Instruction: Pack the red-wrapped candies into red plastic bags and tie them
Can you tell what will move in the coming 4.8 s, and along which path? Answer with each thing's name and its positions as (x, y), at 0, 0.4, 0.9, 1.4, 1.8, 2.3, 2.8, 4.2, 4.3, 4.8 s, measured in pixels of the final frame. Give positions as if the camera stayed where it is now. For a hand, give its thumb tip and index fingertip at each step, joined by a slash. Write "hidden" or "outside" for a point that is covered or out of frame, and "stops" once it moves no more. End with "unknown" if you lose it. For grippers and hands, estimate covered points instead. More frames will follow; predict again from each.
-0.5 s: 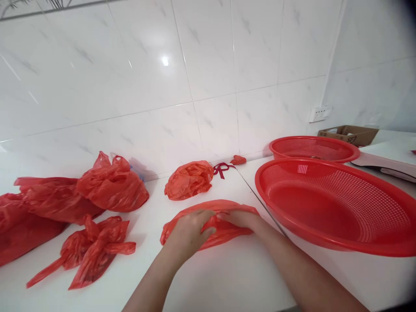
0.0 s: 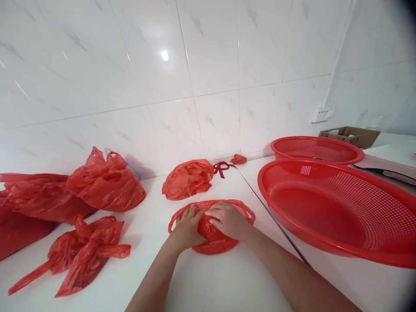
left hand: (203, 242)/(204, 209) (195, 228)/(192, 210) (204, 228)/(199, 213) (186, 211)/(190, 207) (202, 222)/(208, 217) (205, 235)/(202, 212) (214, 240)/(213, 228) (204, 239)/(199, 213) (199, 227)/(197, 211) (210, 241)/(210, 218)
right hand: (214, 219)/(206, 213) (220, 230)/(211, 214) (218, 219)/(215, 207) (220, 207)/(219, 199) (214, 224)/(215, 207) (219, 209)/(216, 204) (215, 216)/(213, 205) (214, 233)/(211, 212) (214, 224)/(211, 210) (220, 207)/(219, 206)

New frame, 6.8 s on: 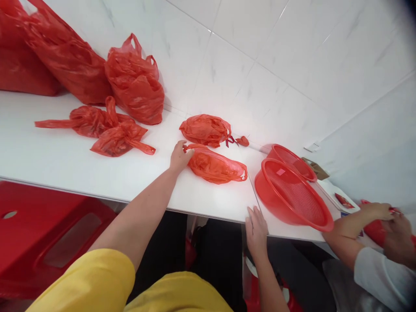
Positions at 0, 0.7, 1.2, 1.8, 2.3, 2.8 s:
smaller red plastic basket: (292, 163) (292, 163) (292, 163) (292, 163) (292, 163) (279, 156)
right hand: (249, 219)/(248, 209) (248, 219)/(248, 209) (274, 191)/(276, 181) (293, 204)/(295, 195) (287, 154)/(289, 155) (274, 145)/(271, 150)

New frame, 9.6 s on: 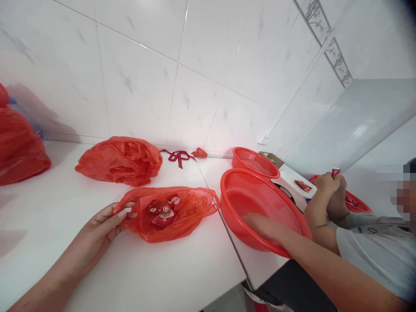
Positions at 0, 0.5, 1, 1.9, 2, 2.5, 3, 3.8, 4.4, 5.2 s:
red plastic bag: (166, 213) (169, 214) (167, 214) (169, 203) (170, 195) (177, 188) (170, 203) (170, 201) (167, 209) (173, 216)
handful of red-wrapped candies: hidden (252, 187) (177, 206) hidden hidden hidden hidden hidden hidden hidden
left hand: (127, 212)/(132, 207) (125, 212)/(132, 205) (122, 212)/(131, 203) (124, 164)/(121, 159) (117, 145)/(115, 140) (100, 111)/(95, 112) (136, 215)/(134, 187) (153, 196)/(152, 186) (143, 196)/(144, 192) (153, 198)/(156, 194)

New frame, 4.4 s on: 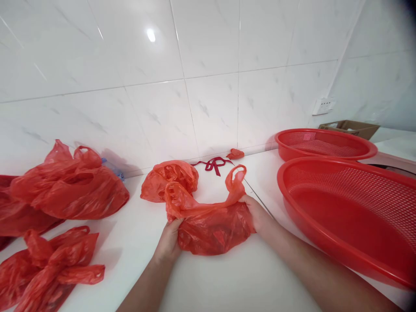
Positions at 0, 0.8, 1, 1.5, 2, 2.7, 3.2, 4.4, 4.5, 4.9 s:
red plastic bag: (212, 225) (218, 234) (216, 233) (212, 228) (215, 242) (226, 238) (222, 241) (224, 244) (224, 244) (226, 236)
left hand: (187, 214)/(188, 210) (194, 217)/(197, 210) (190, 213)/(191, 210) (182, 214)/(184, 209) (191, 215)/(193, 214) (221, 232)/(212, 206) (202, 215)/(203, 222) (211, 223)/(209, 226) (211, 224)/(210, 226) (209, 227)/(212, 227)
right hand: (235, 199)/(234, 200) (233, 201)/(236, 203) (234, 198)/(238, 206) (235, 196)/(233, 199) (223, 206)/(224, 230) (216, 202)/(222, 212) (221, 203)/(222, 217) (224, 216)/(214, 214) (224, 216)/(213, 211) (227, 199)/(224, 197)

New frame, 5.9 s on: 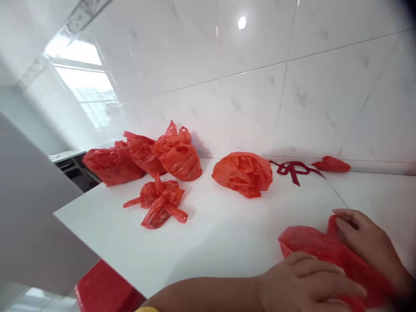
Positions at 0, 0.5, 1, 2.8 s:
red plastic bag: (332, 258) (333, 261) (341, 277) hidden
left hand: outside outside (338, 300)/(333, 250) unknown
right hand: (338, 219)/(334, 214) (331, 220)/(327, 213) (320, 220)/(317, 215) (327, 219)/(320, 215)

